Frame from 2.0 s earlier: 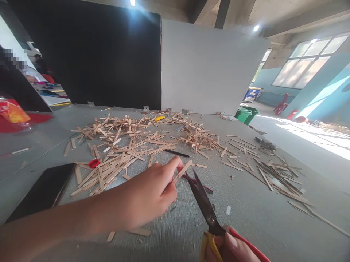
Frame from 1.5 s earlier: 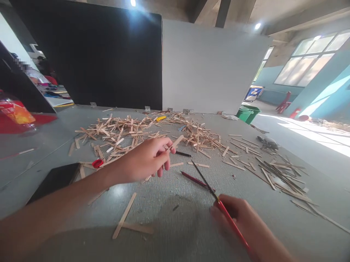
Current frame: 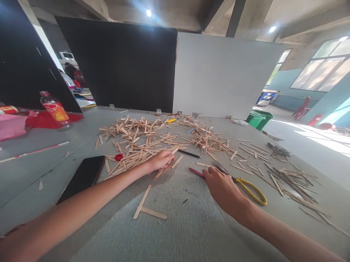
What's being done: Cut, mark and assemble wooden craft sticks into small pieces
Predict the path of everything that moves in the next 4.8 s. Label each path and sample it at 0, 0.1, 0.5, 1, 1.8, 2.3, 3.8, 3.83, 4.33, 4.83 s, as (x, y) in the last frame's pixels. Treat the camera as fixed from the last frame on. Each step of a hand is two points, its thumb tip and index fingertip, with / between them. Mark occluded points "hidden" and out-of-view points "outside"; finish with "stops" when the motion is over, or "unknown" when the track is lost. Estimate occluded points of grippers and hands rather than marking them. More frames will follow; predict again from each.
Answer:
red and yellow scissors: (237, 181) (237, 181) (237, 181) (237, 181) (237, 181) (237, 181) (237, 181) (237, 181) (241, 186) (243, 189)
dark red pen: (199, 174) (198, 171) (216, 165) (217, 165) (224, 175) stops
wooden craft stick: (161, 172) (161, 172) (161, 172) (163, 164) (177, 180) (177, 180) (190, 186) (190, 187) (180, 176) (178, 183)
wooden craft stick: hidden hidden hidden hidden hidden (169, 163) (187, 178) (188, 179) (177, 187) (192, 158)
wooden craft stick: hidden hidden hidden hidden hidden hidden hidden hidden (179, 207) (187, 216)
right hand: (216, 183)/(207, 183) (216, 180)/(207, 179) (228, 179)/(221, 176) (220, 184)/(217, 176) (194, 184)/(185, 175) (195, 183)/(188, 178) (198, 182)/(191, 183) (198, 181)/(191, 183) unknown

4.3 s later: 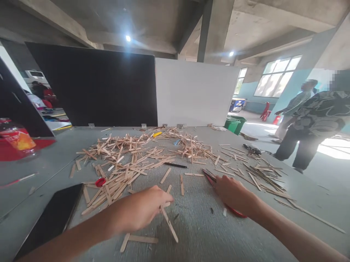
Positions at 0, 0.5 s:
wooden craft stick: (168, 192) (164, 200)
wooden craft stick: (166, 205) (175, 172)
wooden craft stick: (170, 226) (175, 232)
left hand: (158, 212)/(172, 205) (174, 180)/(170, 185)

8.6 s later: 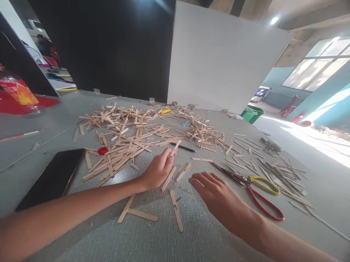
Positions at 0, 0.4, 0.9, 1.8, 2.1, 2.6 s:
wooden craft stick: (176, 148) (176, 149) (179, 150) (181, 164) stops
short wooden craft stick: (184, 172) (182, 172) (188, 158) (190, 167) (189, 169) (185, 166)
left hand: (174, 156)/(177, 158) (176, 157)/(177, 159) (177, 157)/(178, 160) (185, 172)/(186, 176) (184, 174)/(190, 177) (185, 169)/(189, 174)
right hand: (209, 190)/(190, 187) (195, 177)/(189, 176) (197, 170)/(191, 170) (195, 169)/(190, 169) (192, 171)/(187, 171) (191, 173)/(187, 171)

